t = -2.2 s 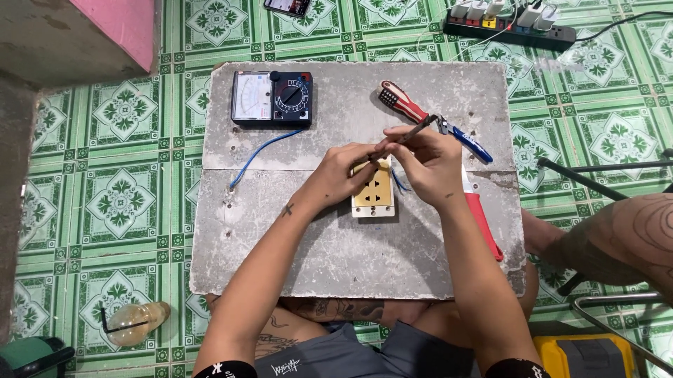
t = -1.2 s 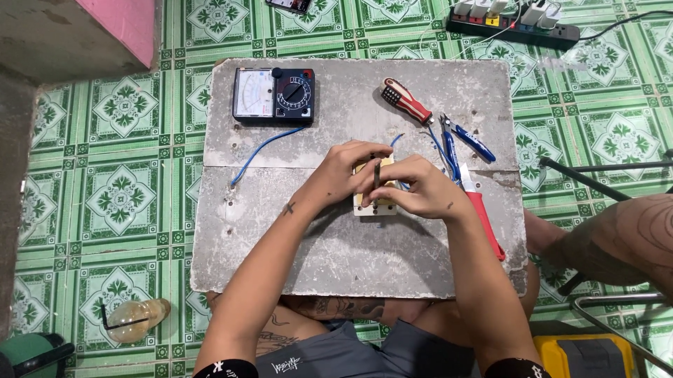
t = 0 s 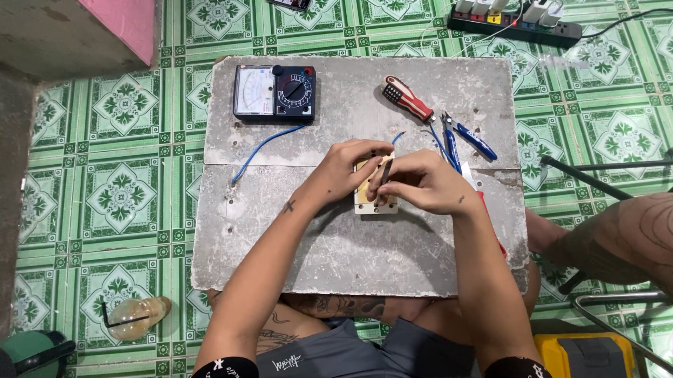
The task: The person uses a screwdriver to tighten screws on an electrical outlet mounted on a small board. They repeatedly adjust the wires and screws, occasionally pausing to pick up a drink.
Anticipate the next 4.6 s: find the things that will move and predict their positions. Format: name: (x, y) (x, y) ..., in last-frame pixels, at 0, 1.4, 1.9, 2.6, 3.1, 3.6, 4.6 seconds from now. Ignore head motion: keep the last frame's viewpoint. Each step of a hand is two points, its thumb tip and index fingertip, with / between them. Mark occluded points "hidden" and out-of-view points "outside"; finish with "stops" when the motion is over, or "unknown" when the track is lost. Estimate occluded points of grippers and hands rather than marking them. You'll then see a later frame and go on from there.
metal screwdriver shaft: (385, 176) (394, 171) (396, 165) (391, 184) (392, 183) (388, 185) (383, 183)
right hand: (379, 189)/(374, 191) (371, 195)/(382, 182) (381, 182)/(377, 182) (388, 196)/(373, 196) (382, 197)/(375, 198) stops

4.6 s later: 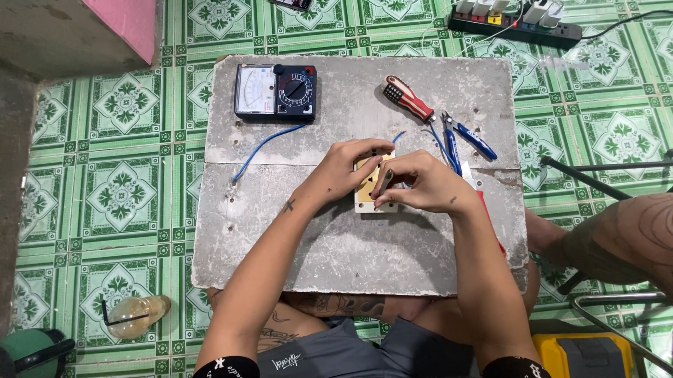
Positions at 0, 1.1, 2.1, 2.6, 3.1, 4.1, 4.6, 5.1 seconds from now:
metal screwdriver shaft: (384, 183) (410, 148) (422, 189) (422, 196) stops
yellow and white electrical outlet: (375, 184) (374, 183) (368, 158) stops
left hand: (376, 157)/(390, 144) (375, 157)/(390, 145) (309, 208)/(306, 175) (232, 229)/(226, 215) (220, 222)/(208, 202) (209, 232)/(195, 215) (206, 226)/(192, 212) (200, 226)/(188, 212)
right hand: (379, 199)/(380, 198) (399, 172)/(404, 164) (429, 207)/(431, 203) (487, 239)/(491, 231) (483, 243)/(498, 221) (481, 226)/(494, 211) (483, 230)/(498, 207) (480, 234)/(496, 207)

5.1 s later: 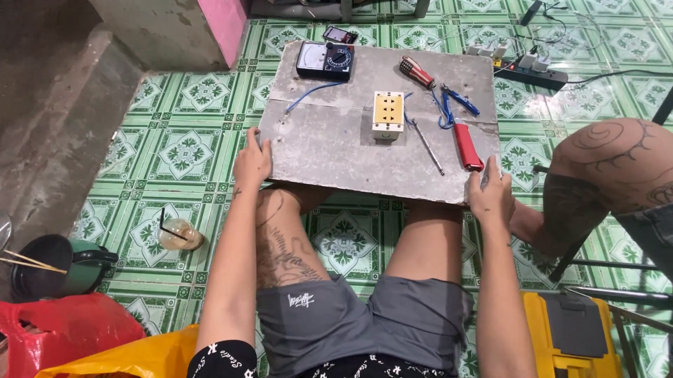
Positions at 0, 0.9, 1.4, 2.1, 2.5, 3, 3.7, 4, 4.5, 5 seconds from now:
gray work board: (381, 118) (386, 114) (382, 105) (378, 113) (388, 137) stops
plastic drink cup with straw: (179, 235) (179, 235) (179, 235) (179, 235) (217, 153) (217, 156) (235, 121) (295, 168) (316, 176) (322, 160)
left hand: (266, 141)/(258, 133) (272, 139)/(266, 128) (265, 135)/(261, 125) (264, 137)/(254, 133) (231, 136)/(198, 128) (238, 148)/(205, 138) (258, 96)/(215, 43) (298, 128)/(283, 81) (308, 132)/(304, 104) (309, 124)/(309, 99)
right hand: (475, 173)/(490, 158) (477, 184)/(497, 165) (478, 188)/(499, 169) (491, 209)/(509, 178) (489, 197)/(507, 170) (487, 192)/(507, 167) (490, 195)/(506, 165) (492, 199)/(507, 168) (494, 199)/(507, 166) (497, 206)/(511, 170)

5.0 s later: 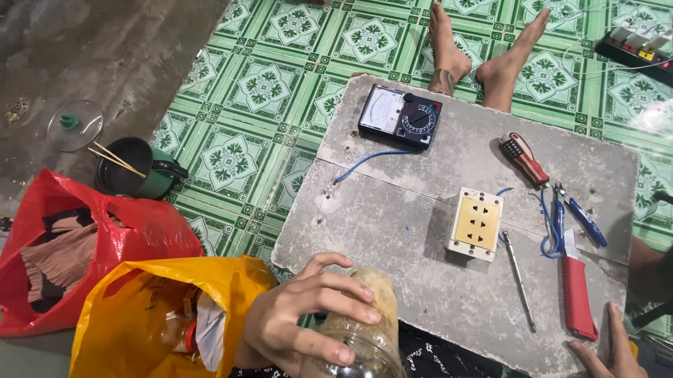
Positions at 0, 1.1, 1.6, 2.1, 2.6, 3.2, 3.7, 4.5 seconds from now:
metal screwdriver shaft: (519, 280) (519, 280) (519, 280) (519, 280) (519, 280) (519, 280) (505, 252) (533, 217)
plastic drink cup with straw: (357, 331) (354, 327) (249, 170) (244, 166) (236, 183) (273, 191) stops
left hand: outside/(351, 360) outside/(348, 338) (278, 197)/(230, 134) (264, 174)/(228, 157) (255, 188)/(201, 180) (424, 244)/(440, 198) (461, 257)/(496, 186) (461, 260)/(495, 210)
right hand: (572, 351)/(612, 312) (565, 348)/(608, 310) (570, 348)/(614, 311) (559, 329)/(606, 293) (565, 310)/(592, 281) (549, 275)/(570, 254) (507, 268)/(509, 246) (523, 232)/(532, 215)

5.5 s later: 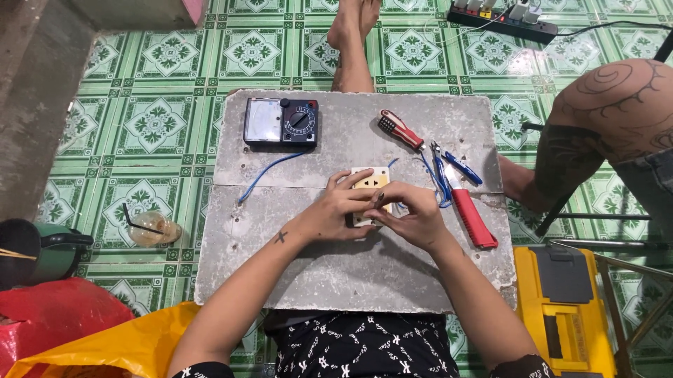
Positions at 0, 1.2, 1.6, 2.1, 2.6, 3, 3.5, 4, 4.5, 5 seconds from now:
left hand: (370, 229)/(376, 214) (373, 218)/(371, 219) (372, 215)/(369, 213) (377, 216)/(367, 216) (372, 213)/(368, 213) (375, 218)/(374, 210) stops

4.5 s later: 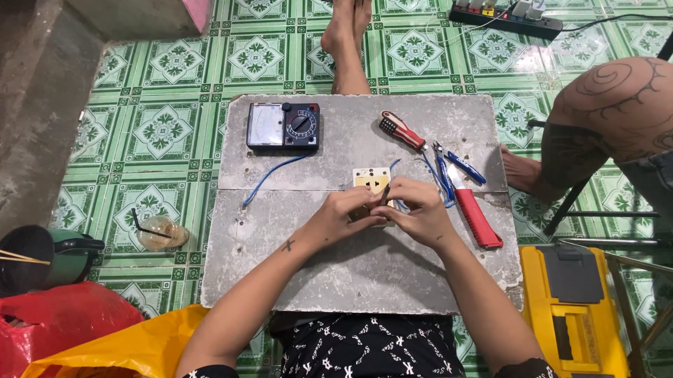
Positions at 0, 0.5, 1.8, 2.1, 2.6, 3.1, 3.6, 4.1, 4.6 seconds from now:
right hand: (377, 207)/(375, 203) (375, 207)/(372, 200) (372, 212)/(370, 202) (372, 216)/(376, 210) (372, 212)/(371, 204) (375, 206)/(371, 197) (375, 205)/(369, 193) (374, 207)/(373, 201) (381, 203)/(370, 188)

